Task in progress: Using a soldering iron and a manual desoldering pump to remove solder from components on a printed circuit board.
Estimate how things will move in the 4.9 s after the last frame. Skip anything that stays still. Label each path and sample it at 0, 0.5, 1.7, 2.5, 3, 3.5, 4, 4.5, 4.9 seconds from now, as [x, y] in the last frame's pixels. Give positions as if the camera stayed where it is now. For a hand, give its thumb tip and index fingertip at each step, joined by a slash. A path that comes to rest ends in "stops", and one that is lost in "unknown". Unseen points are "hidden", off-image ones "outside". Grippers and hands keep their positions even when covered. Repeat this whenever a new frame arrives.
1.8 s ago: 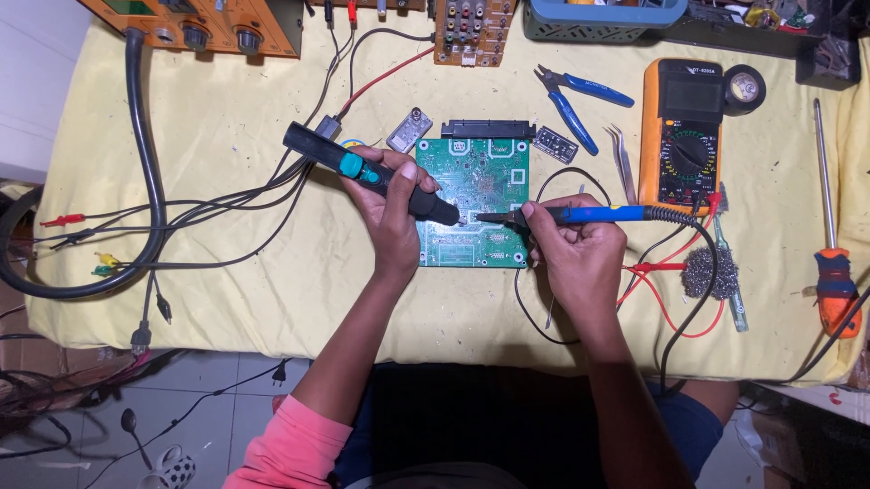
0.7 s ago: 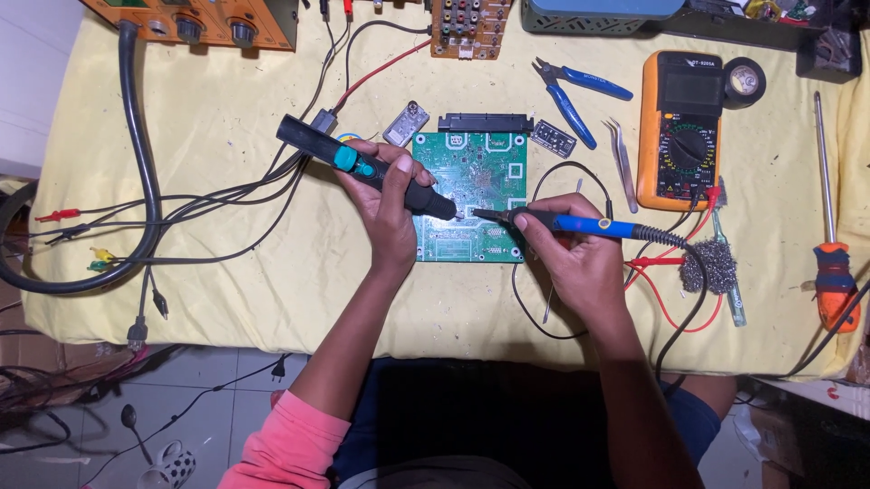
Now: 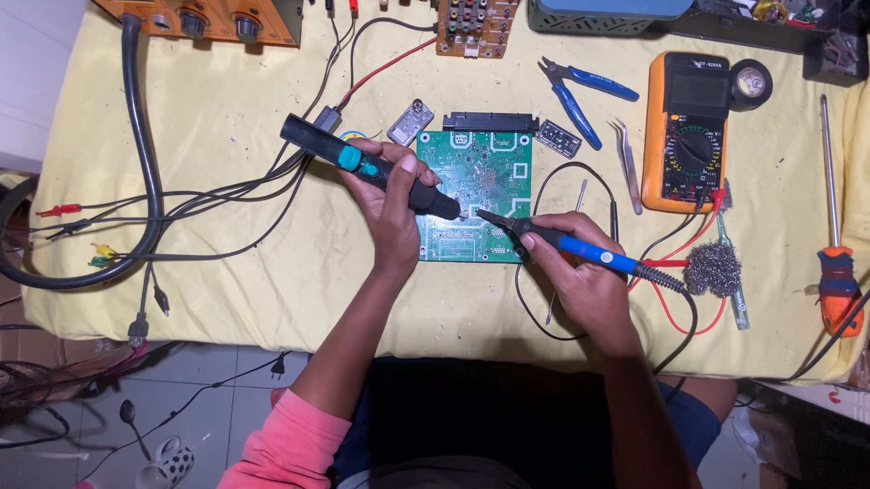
blue soldering iron: [568, 244] [563, 254] [550, 123] [527, 119] [523, 116] [517, 109] [647, 165] [637, 203] [632, 197]
black and teal desoldering pump: [372, 168] [371, 170] [371, 173] [376, 173] [376, 171] [375, 170] [386, 191] [417, 120] [453, 112]
left hand: [407, 157]/[376, 144] [406, 157]/[375, 144] [404, 158]/[373, 147] [410, 159]/[380, 147] [412, 158]/[380, 146] [411, 158]/[380, 147] [424, 194]/[415, 187] [439, 105]/[431, 92] [488, 104]/[473, 91]
right hand: [525, 235]/[530, 222] [519, 243]/[524, 229] [525, 128]/[526, 148] [498, 137]/[500, 144] [491, 142]/[496, 144] [487, 139]/[490, 142] [618, 161]/[625, 134] [626, 187]/[623, 186] [617, 183]/[613, 183]

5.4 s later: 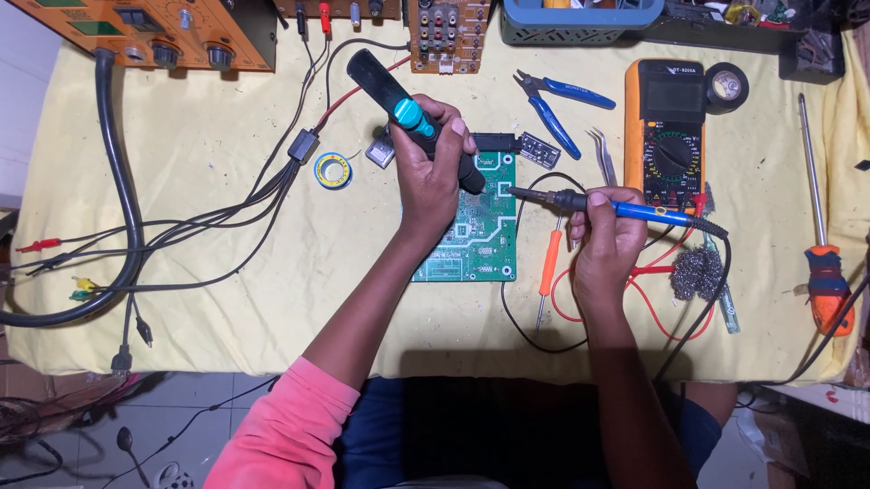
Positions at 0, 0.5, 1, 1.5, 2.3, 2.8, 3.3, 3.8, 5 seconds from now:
blue soldering iron: [612, 208] [611, 206] [609, 204] [608, 205] [610, 201] [605, 221] [596, 237] [595, 240] [598, 229]
right hand: [597, 193]/[593, 193] [589, 192]/[586, 190] [584, 192]/[582, 190] [583, 195]/[580, 192] [586, 192]/[583, 190] [580, 209]/[580, 204] [570, 225]/[573, 215] [570, 227]/[574, 219] [580, 217]/[582, 214]

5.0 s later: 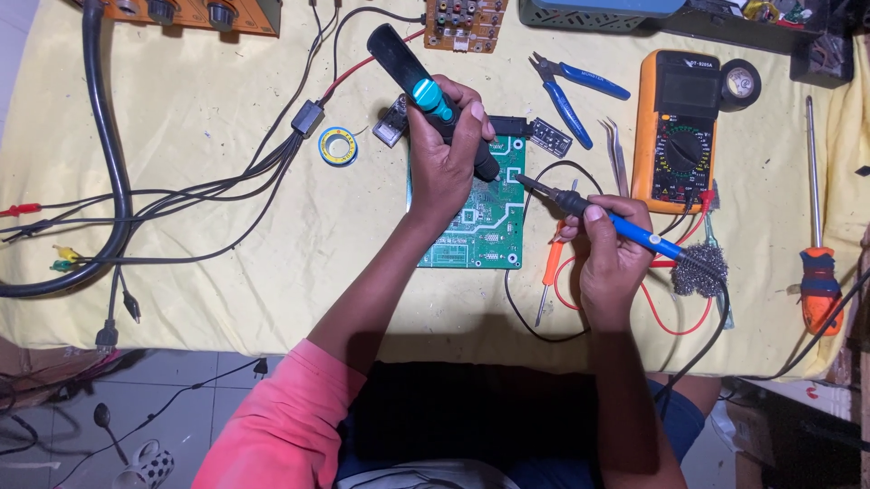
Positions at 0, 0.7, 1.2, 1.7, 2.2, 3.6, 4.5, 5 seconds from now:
blue soldering iron: [609, 220] [611, 220] [612, 217] [614, 216] [611, 216] [607, 216] [668, 254] [673, 262]
black and teal desoldering pump: [439, 109] [439, 108] [438, 106] [439, 67] [464, 77] [482, 99] [418, 290] [433, 287]
left hand: [474, 103]/[464, 99] [476, 103]/[465, 96] [474, 101]/[460, 91] [450, 69]/[427, 18] [489, 98]/[479, 54] [500, 105]/[507, 91] [347, 256]/[428, 328] [412, 262]/[449, 285]
right hand: [592, 207]/[594, 204] [587, 207]/[590, 200] [590, 205]/[590, 199] [588, 203]/[589, 197] [588, 203]/[588, 196] [587, 204]/[585, 193] [654, 237]/[652, 228] [660, 249]/[658, 240]

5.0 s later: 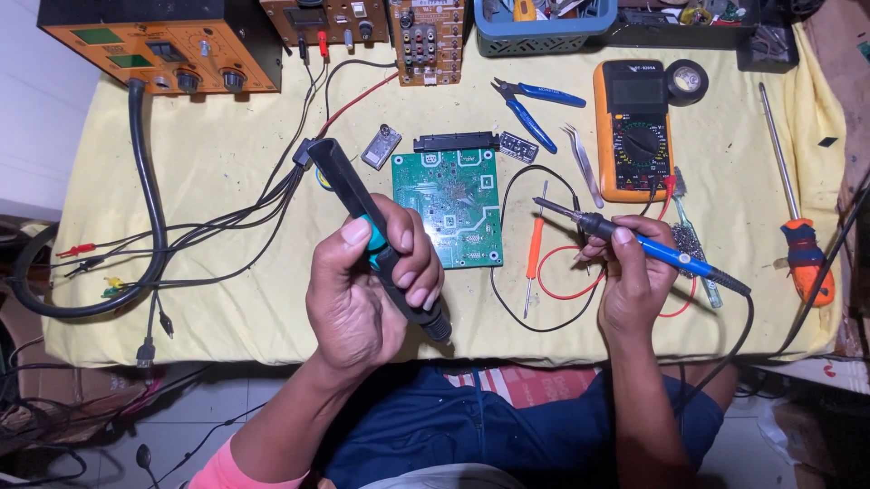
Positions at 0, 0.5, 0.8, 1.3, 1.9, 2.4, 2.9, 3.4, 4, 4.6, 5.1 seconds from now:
blue soldering iron: [636, 240] [635, 241] [637, 244] [648, 265] [648, 265] [642, 263] [588, 251] [587, 246] [542, 238] [537, 233] [534, 229]
black and teal desoldering pump: [385, 249] [385, 257] [391, 250] [381, 233] [370, 241] [355, 216] [399, 181] [400, 176] [364, 181] [359, 184] [357, 184]
left hand: [365, 228]/[399, 248] [363, 235]/[401, 255] [366, 209]/[402, 232] [354, 195]/[367, 179] [313, 193]/[371, 238] [314, 188]/[357, 192] [419, 166]/[399, 155] [421, 161]/[399, 145] [383, 163]/[362, 148] [383, 169]/[358, 153] [381, 169]/[354, 154]
right hand: [622, 229]/[621, 222] [621, 231]/[618, 224] [622, 231]/[622, 226] [629, 257]/[636, 240] [633, 259]/[638, 241] [630, 258]/[629, 237] [569, 241]/[566, 230] [574, 237]/[568, 225] [524, 228]/[521, 223] [515, 223]/[514, 222] [505, 219]/[505, 221]

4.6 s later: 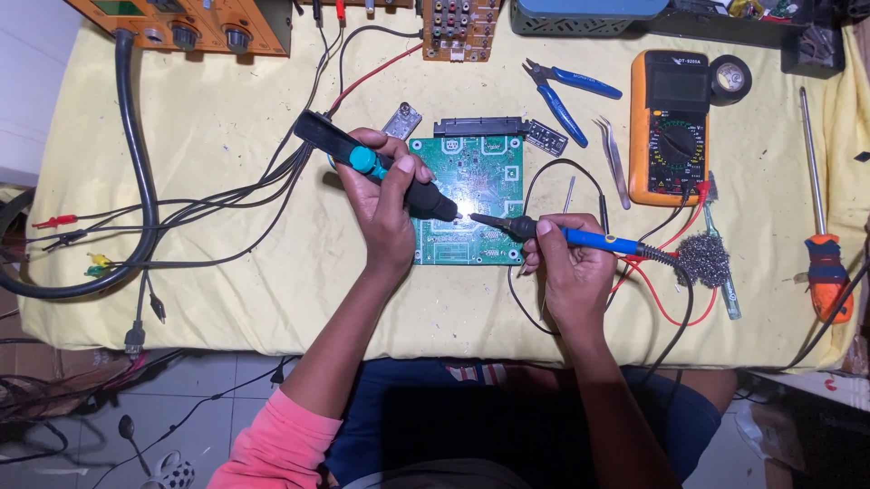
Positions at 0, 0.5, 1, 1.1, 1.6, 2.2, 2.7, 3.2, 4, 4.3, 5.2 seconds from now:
blue soldering iron: [565, 235] [564, 231] [564, 235] [563, 235] [561, 235] [560, 235] [560, 236] [559, 237] [567, 234] [668, 265] [726, 291]
black and teal desoldering pump: [379, 171] [376, 170] [377, 171] [376, 171] [378, 172] [378, 173] [367, 174] [368, 168] [468, 114] [453, 123] [337, 207]
left hand: [407, 156]/[380, 135] [404, 155]/[375, 136] [403, 156]/[373, 137] [402, 156]/[373, 136] [406, 158]/[377, 139] [406, 157]/[377, 139] [387, 160]/[362, 141] [365, 156]/[345, 133] [497, 132]/[485, 118] [489, 156]/[477, 132] [378, 178]/[361, 185]
right hand: [543, 222]/[540, 220] [533, 218]/[532, 220] [532, 222]/[533, 218] [533, 224]/[534, 218] [531, 224]/[532, 220] [530, 224]/[532, 218] [529, 223]/[529, 219] [528, 224]/[530, 220] [541, 226]/[542, 226] [652, 245]/[649, 244] [717, 272]/[706, 268]

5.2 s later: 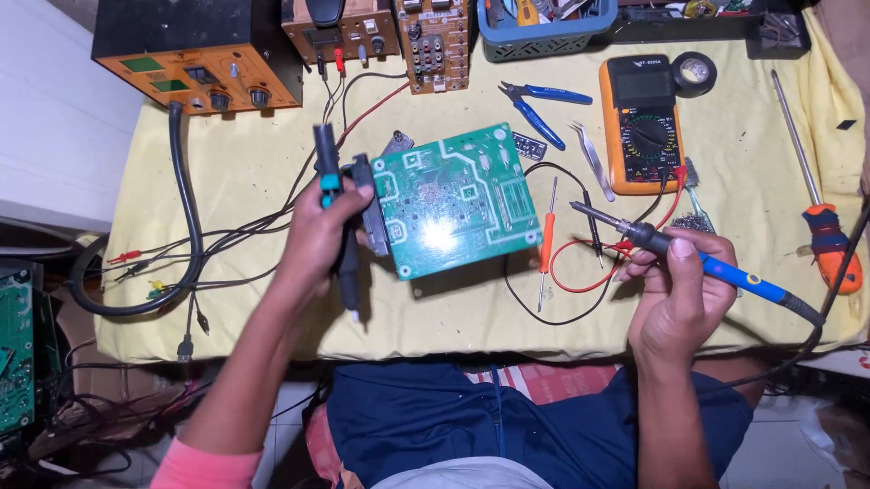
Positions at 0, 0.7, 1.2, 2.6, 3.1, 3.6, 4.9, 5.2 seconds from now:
blue soldering iron: [693, 258] [581, 230] [558, 213] [547, 209] [545, 203] stops
black and teal desoldering pump: [337, 217] [414, 316] [417, 352] [397, 229] stops
green circuit board: [450, 201] [448, 228] [460, 232] stops
left hand: [370, 190]/[357, 198] [419, 273]/[414, 281] [451, 318]/[454, 311] [431, 231]/[413, 220] stops
right hand: [681, 241]/[674, 239] [560, 217]/[560, 213] [534, 203]/[535, 205] [524, 199]/[525, 201] [518, 197]/[519, 197] stops

